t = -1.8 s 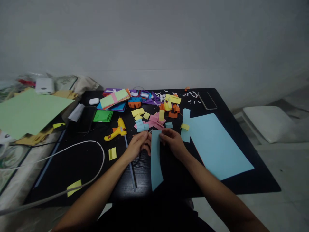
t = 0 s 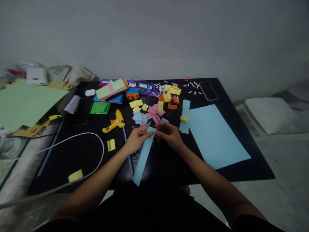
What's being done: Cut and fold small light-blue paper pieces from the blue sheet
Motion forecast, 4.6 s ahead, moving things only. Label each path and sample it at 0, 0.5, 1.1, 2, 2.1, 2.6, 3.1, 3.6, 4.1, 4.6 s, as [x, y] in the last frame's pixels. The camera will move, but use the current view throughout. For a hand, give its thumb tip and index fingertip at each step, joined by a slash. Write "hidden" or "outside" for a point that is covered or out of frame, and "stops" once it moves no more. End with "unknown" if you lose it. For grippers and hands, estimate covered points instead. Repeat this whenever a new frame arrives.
long light-blue paper strip: [144, 156] [143, 157] [142, 156] [140, 158] [141, 158] [141, 158] [143, 158] [146, 156] [159, 127] [153, 143]
left hand: [155, 132]/[154, 135] [154, 134]/[153, 135] [154, 134]/[153, 135] [154, 135]/[154, 136] [155, 135]/[154, 136] [154, 135]/[153, 136] [152, 130]/[152, 137] [154, 131]/[151, 136] [151, 132]/[148, 136] [143, 123]/[141, 128]
right hand: [154, 133]/[155, 128] [155, 135]/[154, 130] [154, 136]/[154, 131] [154, 137]/[154, 133] [154, 137]/[154, 133] [153, 137]/[154, 132] [154, 133]/[156, 135] [157, 130]/[159, 133] [176, 112]/[175, 116] [158, 138]/[157, 141]

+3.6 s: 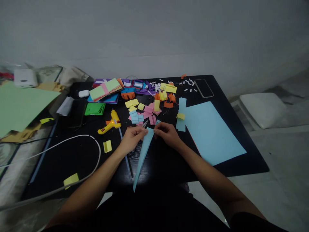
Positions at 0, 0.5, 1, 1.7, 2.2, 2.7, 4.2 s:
long light-blue paper strip: [142, 156] [154, 126] [149, 142] [160, 154] [161, 155] [161, 154] [163, 154]
left hand: [150, 130]/[148, 136] [147, 131]/[144, 136] [139, 123]/[137, 128] [154, 135]/[149, 139] [153, 136]/[149, 139] [150, 135]/[150, 131] [149, 135]/[150, 129]
right hand: [153, 130]/[155, 132] [172, 110]/[171, 114] [154, 138]/[153, 141] [151, 131]/[152, 133] stops

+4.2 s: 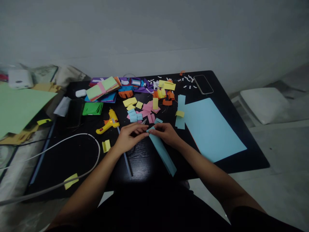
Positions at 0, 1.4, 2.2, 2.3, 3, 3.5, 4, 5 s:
long light-blue paper strip: [162, 152] [160, 146] [159, 142] [159, 142] [160, 142] [160, 142] [156, 141] [154, 142]
left hand: [148, 134]/[149, 128] [143, 133]/[141, 136] [152, 147]/[155, 143] [152, 147]/[155, 144] [148, 151]/[156, 144] [153, 150]/[152, 139] [147, 151]/[148, 140] [147, 150]/[147, 139]
right hand: [149, 131]/[150, 133] [153, 142]/[154, 144] [167, 145]/[162, 146] [166, 147]/[161, 148] [174, 144]/[169, 140] [180, 144]/[176, 139] [150, 149]/[148, 139] [154, 144]/[150, 138]

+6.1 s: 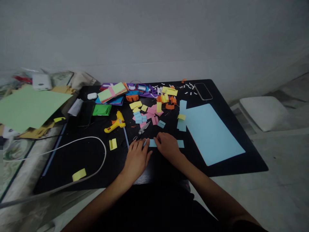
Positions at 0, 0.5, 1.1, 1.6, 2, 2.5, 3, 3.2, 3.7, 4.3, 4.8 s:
long light-blue paper strip: [155, 143] [160, 143] [165, 143] [159, 144] [159, 143] [164, 135] [161, 143] [161, 142] [161, 141] [160, 146] [154, 151]
left hand: [150, 151]/[150, 140] [150, 150]/[149, 140] [162, 139]/[162, 140] [150, 138]/[149, 139] [139, 137]/[141, 138] [148, 124]/[145, 119] [150, 127]/[149, 128] [150, 129]/[149, 125] [150, 128]/[147, 125] [151, 129]/[149, 125] [150, 127]/[150, 126]
right hand: [155, 137]/[157, 140] [183, 137]/[186, 144] [169, 142]/[168, 141] [169, 143]/[168, 140] [170, 143]/[168, 140] [170, 138]/[168, 134] [154, 128]/[150, 133] [155, 129]/[152, 131] [155, 131]/[153, 129] [155, 134]/[152, 131] [154, 133]/[154, 130]

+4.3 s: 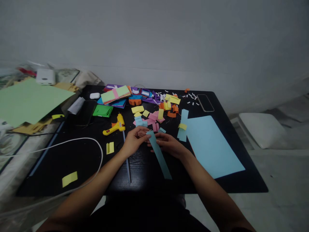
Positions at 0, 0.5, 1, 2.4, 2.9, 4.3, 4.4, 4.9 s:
long light-blue paper strip: [160, 155] [152, 159] [144, 157] [138, 157] [138, 155] [137, 160] stops
left hand: [152, 136]/[149, 131] [151, 134]/[151, 133] [153, 135]/[152, 135] [152, 133]/[154, 142] [154, 139]/[155, 142] [156, 141]/[155, 144] [156, 141]/[154, 144] [154, 139]/[153, 142]
right hand: [156, 142]/[153, 138] [155, 141]/[155, 137] [154, 141]/[155, 129] [156, 137]/[158, 136] [156, 137]/[158, 136] [155, 138]/[155, 138] stops

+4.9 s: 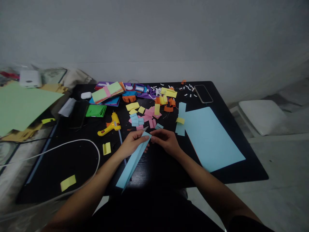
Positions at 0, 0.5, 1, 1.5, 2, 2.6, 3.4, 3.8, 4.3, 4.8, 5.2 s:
right hand: [151, 139]/[150, 134] [151, 138]/[150, 135] [153, 137]/[153, 132] [153, 135]/[153, 133] [155, 133]/[154, 133] [152, 136]/[154, 132] [157, 135]/[157, 135] [153, 134]/[154, 133] [155, 132]/[156, 132] [151, 136]/[151, 138] [152, 135]/[152, 140]

